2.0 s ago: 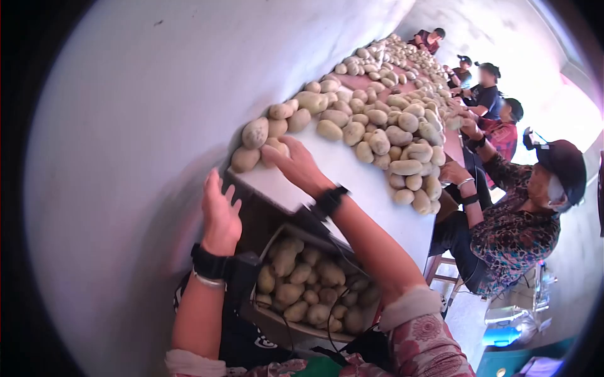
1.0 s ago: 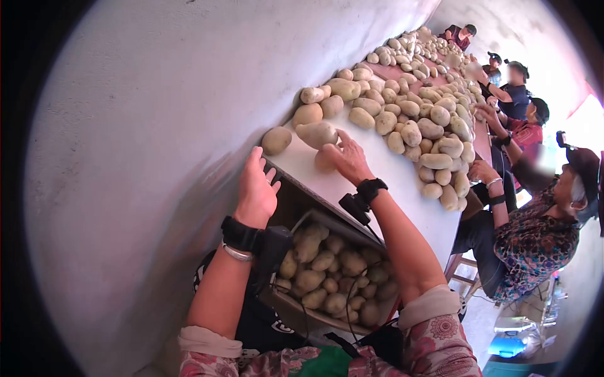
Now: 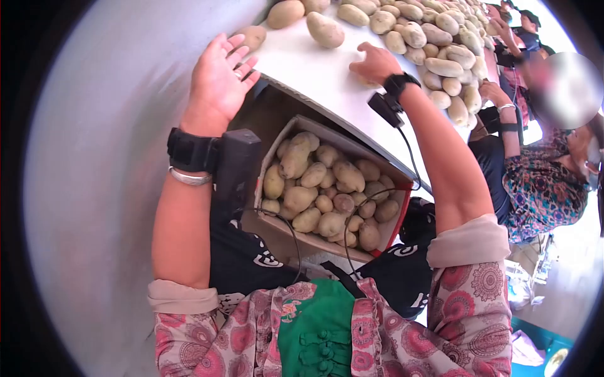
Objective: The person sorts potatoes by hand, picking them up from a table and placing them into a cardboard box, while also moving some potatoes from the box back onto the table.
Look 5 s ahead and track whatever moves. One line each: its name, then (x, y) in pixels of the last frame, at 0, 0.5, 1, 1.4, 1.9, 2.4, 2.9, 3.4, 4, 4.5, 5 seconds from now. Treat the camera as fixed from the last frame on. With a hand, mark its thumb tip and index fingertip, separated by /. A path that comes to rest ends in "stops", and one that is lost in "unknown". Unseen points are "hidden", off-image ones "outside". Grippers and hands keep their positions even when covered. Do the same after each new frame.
round tan potato: (368, 77) (423, 179) (397, 219) hidden hidden hidden hidden hidden hidden hidden hidden
long pale potato: (325, 30) (325, 30) (325, 30) (325, 30) (325, 30) (309, 34) (319, 66) (422, 202) (411, 198) stops
left hand: (222, 33)/(244, 37) (241, 35)/(257, 40) (254, 37)/(267, 42) (213, 35)/(230, 37) (194, 36)/(216, 37) (157, 55)/(180, 49) unknown
right hand: (352, 61)/(359, 42) (415, 191)/(419, 172) (392, 229)/(395, 211) (370, 192)/(368, 174) (310, 33)/(319, 17) (306, 33)/(321, 22) (318, 83)/(320, 60) (419, 219)/(422, 195) (391, 221)/(402, 198) (405, 203)/(397, 186) (461, 154)/(457, 146)

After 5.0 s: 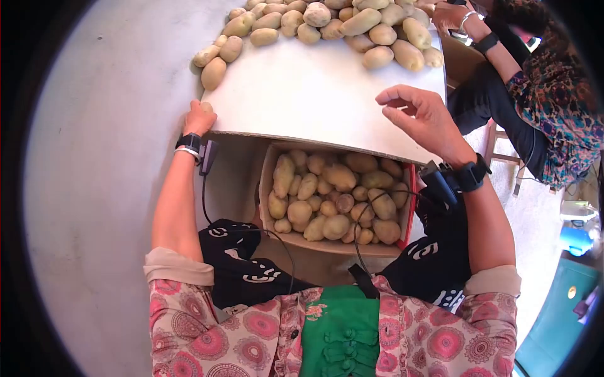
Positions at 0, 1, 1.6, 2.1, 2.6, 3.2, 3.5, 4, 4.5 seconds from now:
oval brown potato: (205, 108) (294, 161) hidden hidden hidden hidden hidden hidden hidden
large oval tan potato: (213, 73) (213, 73) (213, 73) (213, 73) (213, 73) (243, 73) (246, 89) (303, 130) (348, 119)
oblong tan potato: (231, 49) (231, 49) (231, 49) (231, 49) (231, 49) (255, 46) (254, 57) (307, 87) (369, 76)
small pinkish-brown potato: hidden hidden hidden hidden (235, 55) (251, 66) (263, 75) (281, 89) (326, 90)
left hand: (211, 114)/(197, 104) (292, 173)/(292, 161) (213, 62)/(196, 49) (219, 49)/(208, 55) (248, 39)/(239, 36) (266, 52)/(252, 33) (266, 62)/(247, 44) (330, 95)/(305, 76) (369, 89)/(354, 69)
right hand: (387, 111)/(383, 103) (387, 116)/(382, 107) (356, 146)/(352, 138) (359, 151)/(352, 140) (355, 157)/(353, 149) (360, 161)/(361, 156) (365, 163)/(364, 156) (368, 131)/(365, 100) (370, 133)/(383, 70)

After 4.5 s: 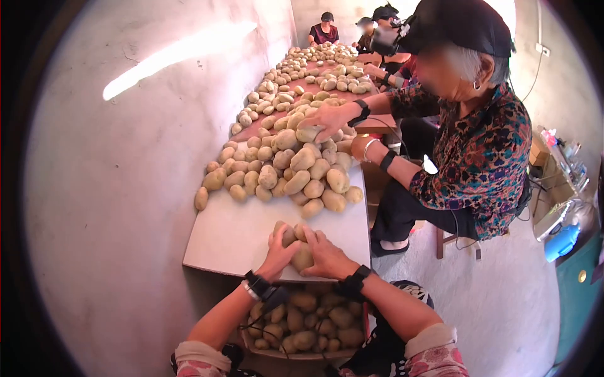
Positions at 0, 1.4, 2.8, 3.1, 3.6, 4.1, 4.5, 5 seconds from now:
large oval tan potato: (302, 256) (320, 264) stops
oblong tan potato: (302, 232) (292, 235) (277, 295) (278, 306) (274, 302) (284, 291) (284, 300) (277, 317)
small pinkish-brown potato: (284, 234) (299, 240) stops
left hand: (301, 244)/(292, 229) (255, 268)/(256, 268) (276, 287)/(295, 286) (271, 289)/(291, 291) (265, 287)/(283, 291) (266, 296)/(270, 289) (265, 287)/(283, 288) (280, 304)/(289, 306)
right hand: (305, 273)/(308, 229) (295, 240)/(305, 223) (275, 290)/(278, 281) (274, 312)/(270, 294) (281, 303)/(276, 283) (286, 277)/(287, 267) (281, 281)/(277, 279) (290, 275)/(288, 259)

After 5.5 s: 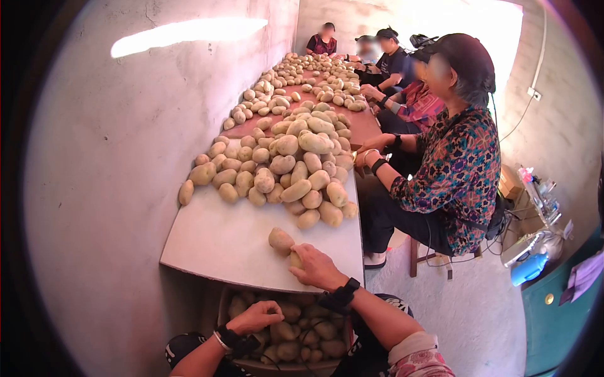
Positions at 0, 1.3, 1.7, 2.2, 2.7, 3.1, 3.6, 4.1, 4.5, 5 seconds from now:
large oval tan potato: (297, 259) hidden (290, 252) (287, 246) (285, 248) (280, 251) (283, 250) (282, 253) stops
small pinkish-brown potato: (281, 240) (267, 238) (261, 244) (247, 257) (258, 285) (264, 289) (261, 285) (245, 268) (185, 228) (169, 221)
left hand: (283, 318)/(280, 319) (273, 306)/(274, 303) (253, 266)/(255, 262) (237, 243)/(245, 243) (258, 268)/(263, 273) (267, 272)/(270, 278) (269, 284)/(265, 275) (254, 270)/(247, 256) (187, 234)/(172, 213) (212, 257)/(207, 241)
right hand: (292, 268)/(294, 249) (272, 254)/(261, 233) (265, 254)/(263, 232) (249, 264)/(243, 242) (282, 265)/(283, 236) (280, 267)/(278, 237) (283, 269)/(279, 236) (284, 269)/(278, 239) (282, 268)/(274, 238) (286, 268)/(274, 234)

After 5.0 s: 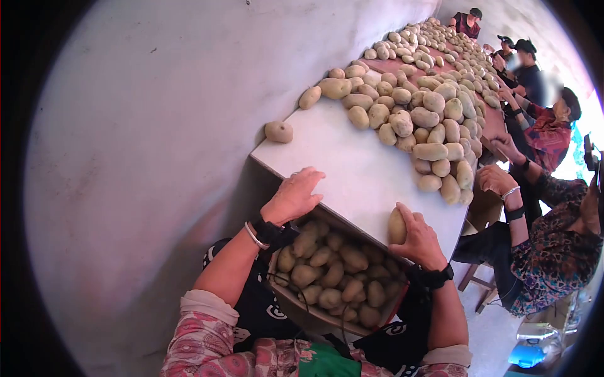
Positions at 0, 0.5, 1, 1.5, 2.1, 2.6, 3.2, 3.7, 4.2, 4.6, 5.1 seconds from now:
large oval tan potato: (397, 226) (396, 226) (395, 225) (396, 227) (363, 203) (292, 119) (310, 118) (288, 122) stops
small pinkish-brown potato: (278, 132) (274, 137) (273, 136) (270, 136) stops
left hand: (318, 196)/(319, 174) (276, 162)/(273, 139) (267, 159)/(274, 146) (266, 162)/(275, 143) (282, 196)/(287, 176) (275, 204)/(282, 185) (275, 204)/(278, 187) (272, 182)/(273, 168) (272, 172)/(276, 165) (307, 238)/(305, 223) (311, 253)/(299, 230)
right hand: (396, 247)/(403, 203) (392, 247)/(402, 204) (390, 246)/(401, 204) (391, 249)/(406, 206) (352, 217)/(366, 182) (295, 131)/(310, 113) (307, 116)/(326, 116) (294, 114)/(301, 118) (368, 265)/(362, 255) (423, 269)/(416, 257) (434, 276)/(427, 262)

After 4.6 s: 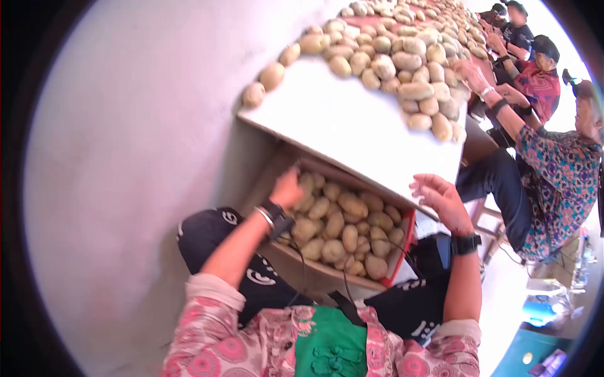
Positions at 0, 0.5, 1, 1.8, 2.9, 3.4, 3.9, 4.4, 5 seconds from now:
long knobbly potato: (304, 187) (304, 189) (278, 146) (279, 104) (273, 110) stops
small yellowish potato: hidden hidden hidden hidden hidden (344, 142) (316, 69) (304, 83) (353, 81)
left hand: (303, 184)/(299, 169) (309, 201)/(294, 179) (288, 159)/(267, 139) (281, 110)/(279, 91) (351, 259)/(358, 246) (304, 152)/(291, 134) (282, 83)/(289, 67) (276, 97)/(281, 77) (343, 246)/(351, 236)
right hand: (425, 189)/(416, 179) (437, 193)/(427, 181) (433, 194)/(422, 183) (446, 193)/(436, 182) (477, 210)/(469, 199) (459, 197)/(446, 187) (445, 200)/(433, 191) (438, 204)/(426, 195) (445, 211)/(433, 199)

